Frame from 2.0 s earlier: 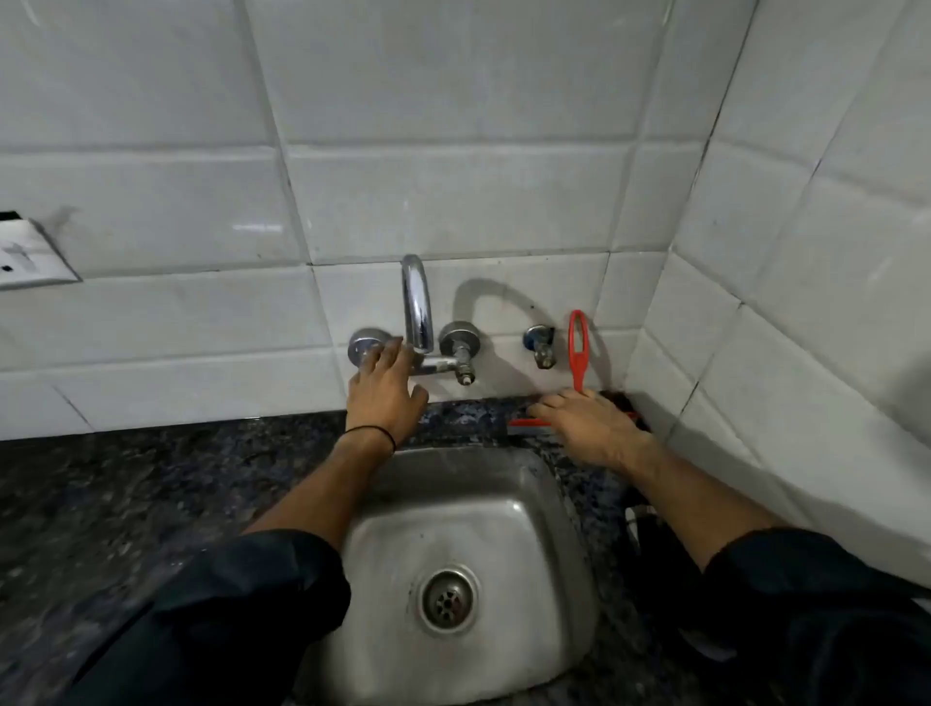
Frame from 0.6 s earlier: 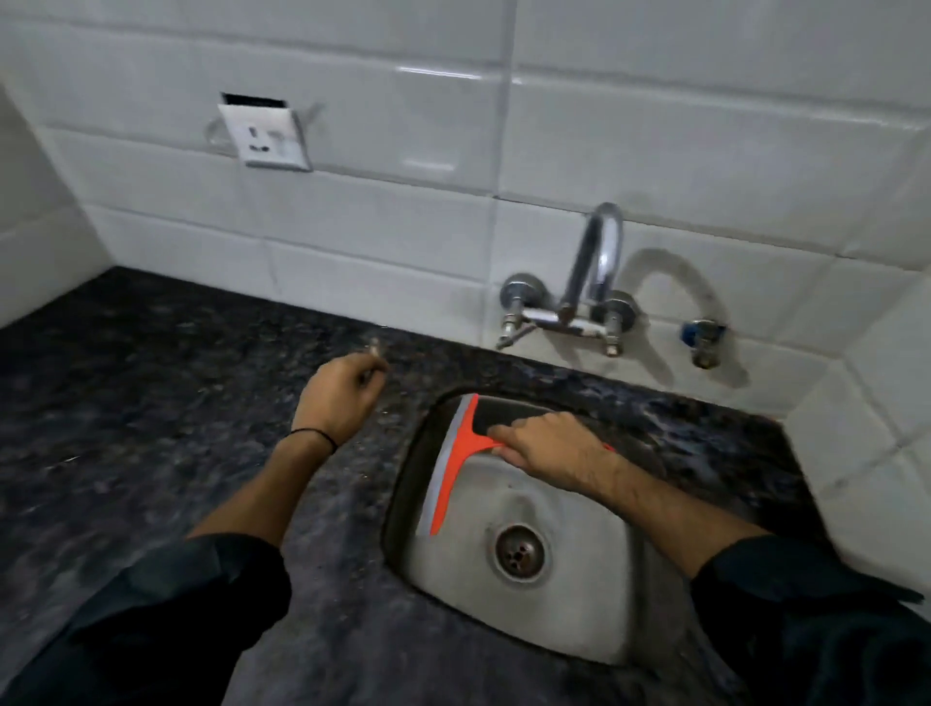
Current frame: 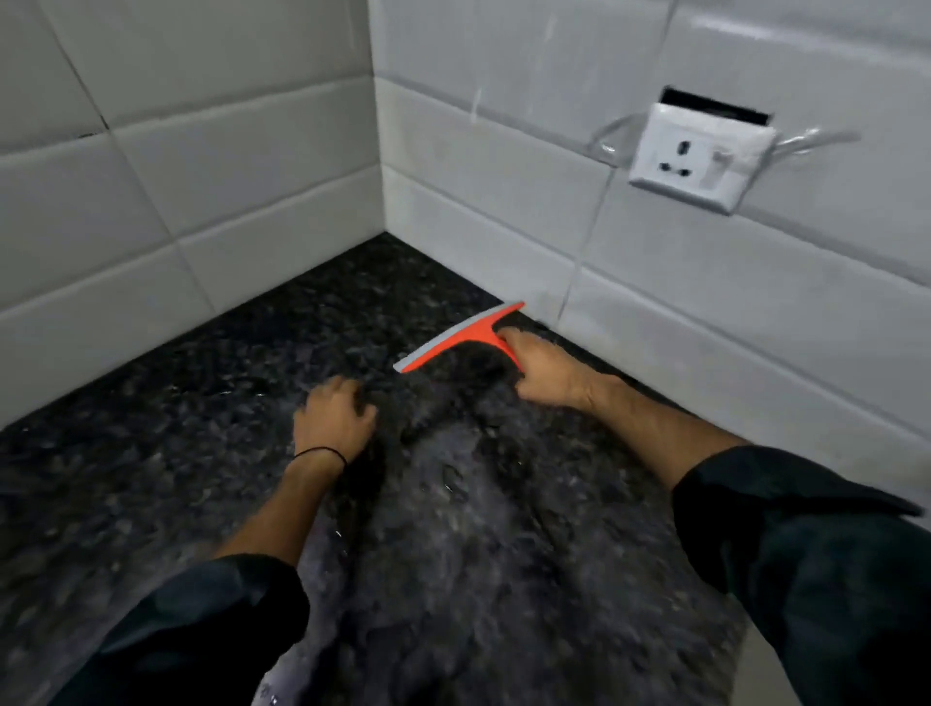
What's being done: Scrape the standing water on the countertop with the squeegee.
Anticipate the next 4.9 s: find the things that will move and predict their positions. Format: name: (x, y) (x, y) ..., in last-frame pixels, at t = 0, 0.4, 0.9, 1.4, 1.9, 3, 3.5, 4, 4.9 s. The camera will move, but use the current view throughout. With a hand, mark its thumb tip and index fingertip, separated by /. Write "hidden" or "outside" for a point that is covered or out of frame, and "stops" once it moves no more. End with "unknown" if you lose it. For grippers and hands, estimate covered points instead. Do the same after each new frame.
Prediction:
red squeegee: (480, 332) (359, 255) (367, 270) (563, 400) (471, 368) (339, 371) (324, 383) outside (181, 438)
left hand: (373, 406)/(362, 397) (363, 389)/(321, 356) (363, 389)/(320, 352) (381, 429)/(353, 398) (285, 490)/(235, 459) (257, 509)/(195, 452) (113, 534)/(72, 512) (74, 624)/outside (67, 629)/outside
right hand: (519, 386)/(502, 340) (388, 270)/(368, 251) (387, 278)/(374, 270) (601, 419)/(579, 399) (497, 392)/(476, 379) (369, 374)/(360, 362) (347, 404)/(326, 393) (19, 408)/(26, 394) (200, 445)/(208, 430)

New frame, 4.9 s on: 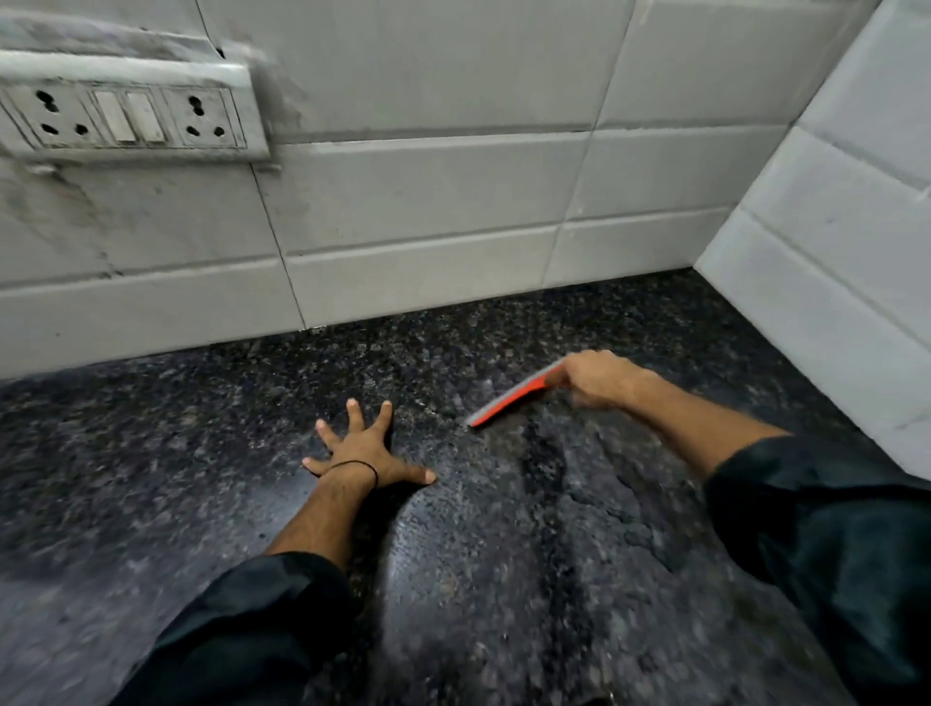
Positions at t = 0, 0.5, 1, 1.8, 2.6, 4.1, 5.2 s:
red squeegee: (540, 381) (526, 378) (322, 327) (629, 490) (347, 539) (594, 390) (866, 433)
left hand: (440, 479)/(391, 403) (354, 467)/(327, 424) (329, 510)/(274, 437) (341, 509)/(316, 447) outside/(245, 601) (604, 597)/(550, 479) (735, 585)/(696, 477)
right hand: (559, 395)/(555, 384) (549, 407)/(526, 393) (329, 345)/(329, 337) (681, 487)/(633, 483) (396, 512)/(340, 532) (630, 393)/(598, 383) (921, 465)/(863, 433)

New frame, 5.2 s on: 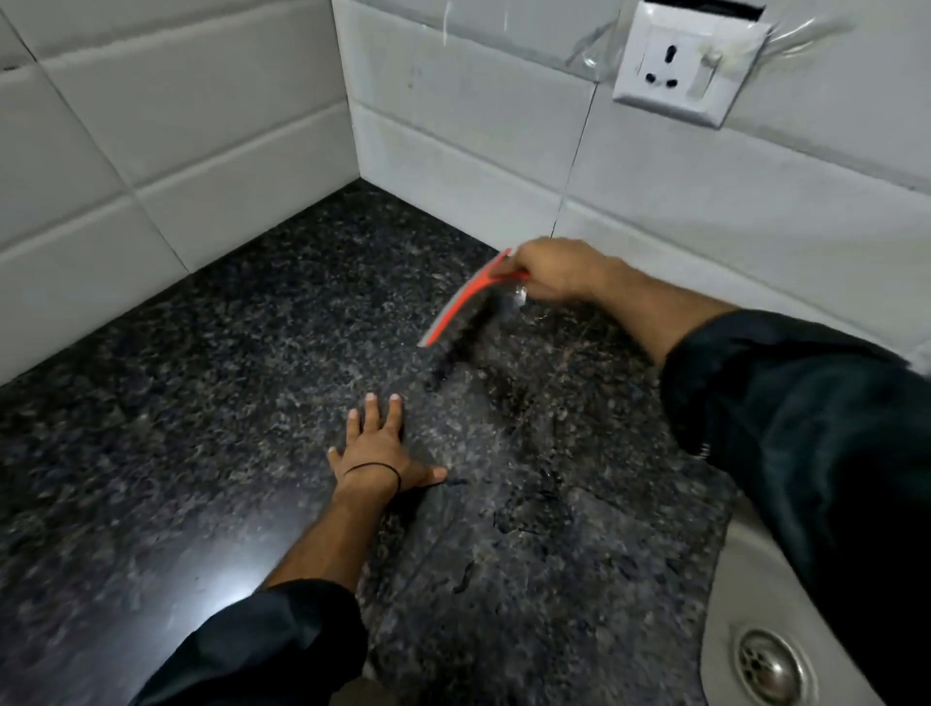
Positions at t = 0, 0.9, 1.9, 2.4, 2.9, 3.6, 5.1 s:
red squeegee: (483, 281) (545, 326) (450, 426) (497, 493) (709, 580) (532, 692) (715, 399)
left hand: (447, 471)/(394, 392) (447, 473)/(394, 388) (430, 588)/(345, 526) (418, 623)/(329, 536) (409, 625)/(357, 556) outside/(322, 633) (638, 571)/(599, 498)
right hand: (524, 288)/(483, 281) (577, 326)/(565, 316) (501, 434)/(447, 423) (537, 489)/(495, 486) (760, 591)/(710, 557) (599, 675)/(530, 672) (702, 409)/(697, 394)

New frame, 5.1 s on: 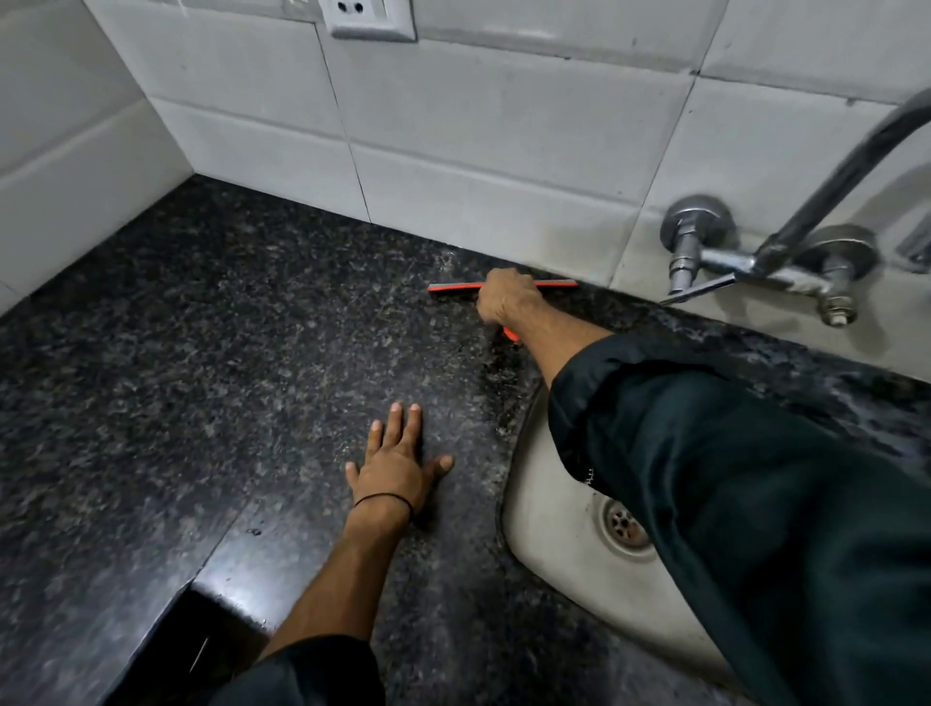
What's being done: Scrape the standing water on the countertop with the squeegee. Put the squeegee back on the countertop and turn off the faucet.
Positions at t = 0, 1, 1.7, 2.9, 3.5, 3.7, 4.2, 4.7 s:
red squeegee: (502, 291) (477, 398) (606, 526) (743, 504) outside outside outside outside
left hand: (448, 453)/(413, 401) (377, 500)/(372, 451) (372, 528)/(357, 480) (540, 539)/(550, 511) (808, 415)/(827, 392) (850, 371)/(895, 309) (840, 360)/(869, 274) (828, 359)/(874, 274)
right hand: (487, 302)/(492, 292) (517, 425)/(478, 403) (659, 543)/(593, 527) (821, 566)/(759, 517) outside outside outside outside

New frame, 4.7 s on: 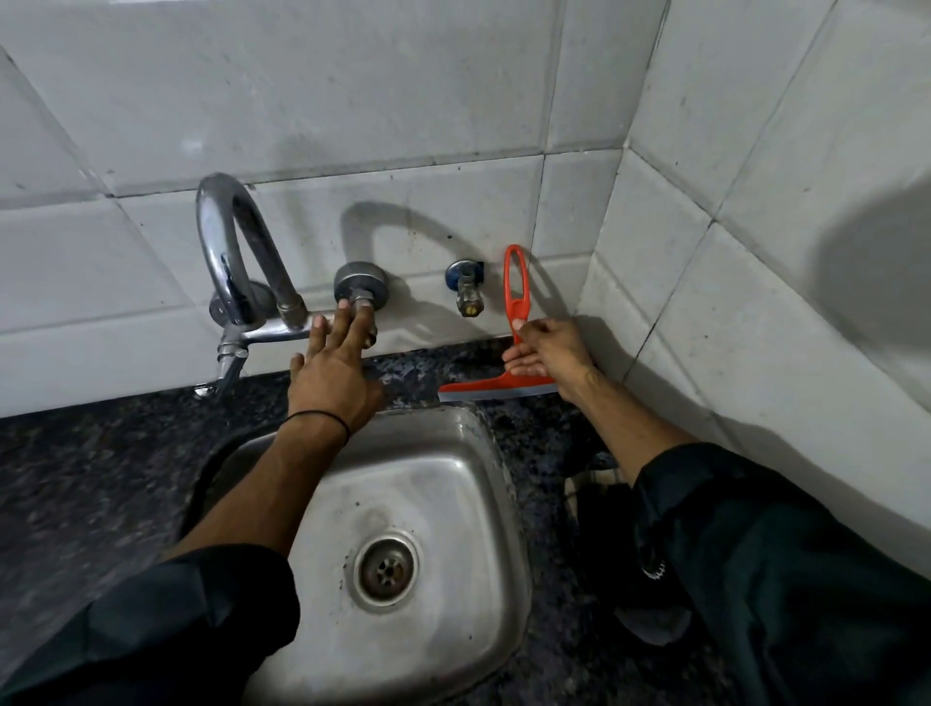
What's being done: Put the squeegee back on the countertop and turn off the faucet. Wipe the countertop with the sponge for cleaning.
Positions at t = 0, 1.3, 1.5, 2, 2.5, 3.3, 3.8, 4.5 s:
dark checked sponge: (598, 501) (595, 496) (592, 483) (127, 553) outside outside outside outside
left hand: (375, 374)/(362, 298) (550, 568)/(541, 504) (478, 565)/(481, 524) (17, 621)/(49, 597) outside outside outside outside
right hand: (515, 322)/(517, 337) (588, 523)/(586, 482) (586, 495)/(583, 474) (93, 550)/(110, 543) outside outside outside outside

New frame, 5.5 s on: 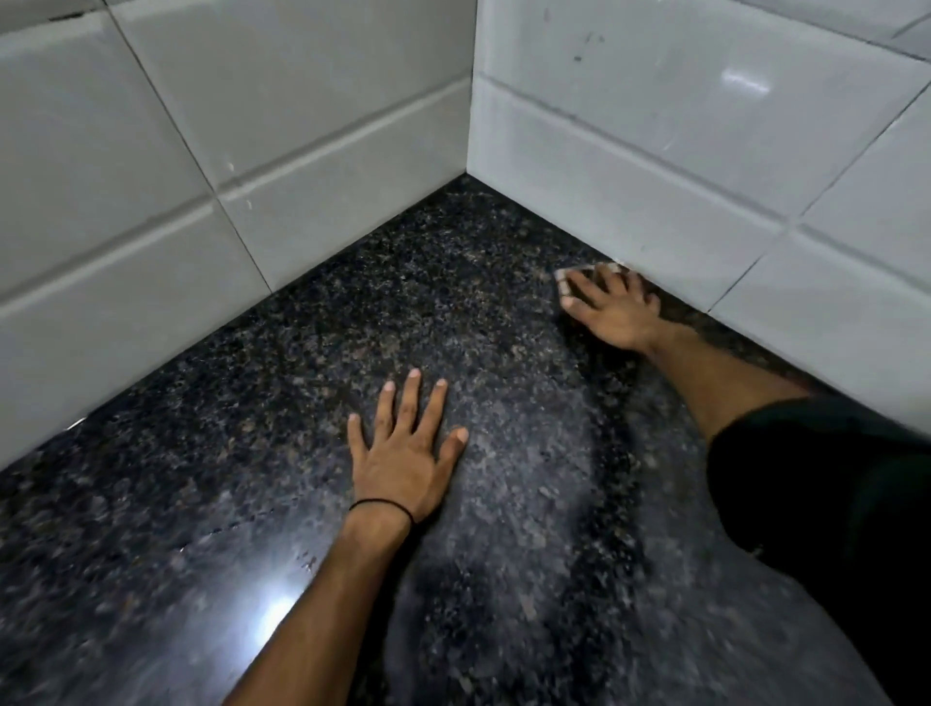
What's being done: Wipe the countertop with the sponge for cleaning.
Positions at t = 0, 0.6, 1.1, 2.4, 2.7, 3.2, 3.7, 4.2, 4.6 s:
dark checked sponge: (588, 288) (675, 337) (753, 421) outside outside outside (552, 538) (452, 429) (314, 436)
left hand: (459, 426)/(439, 377) (462, 428)/(442, 381) (634, 564)/(604, 497) (803, 633)/(754, 546) (801, 633)/(757, 543) outside/(468, 692) outside/(385, 697) (237, 651)/(231, 607) (168, 523)/(143, 479)
right hand: (562, 297)/(565, 273) (655, 351)/(658, 319) (750, 453)/(728, 400) outside outside outside (516, 598)/(520, 523) (398, 464)/(424, 410) (314, 486)/(294, 431)

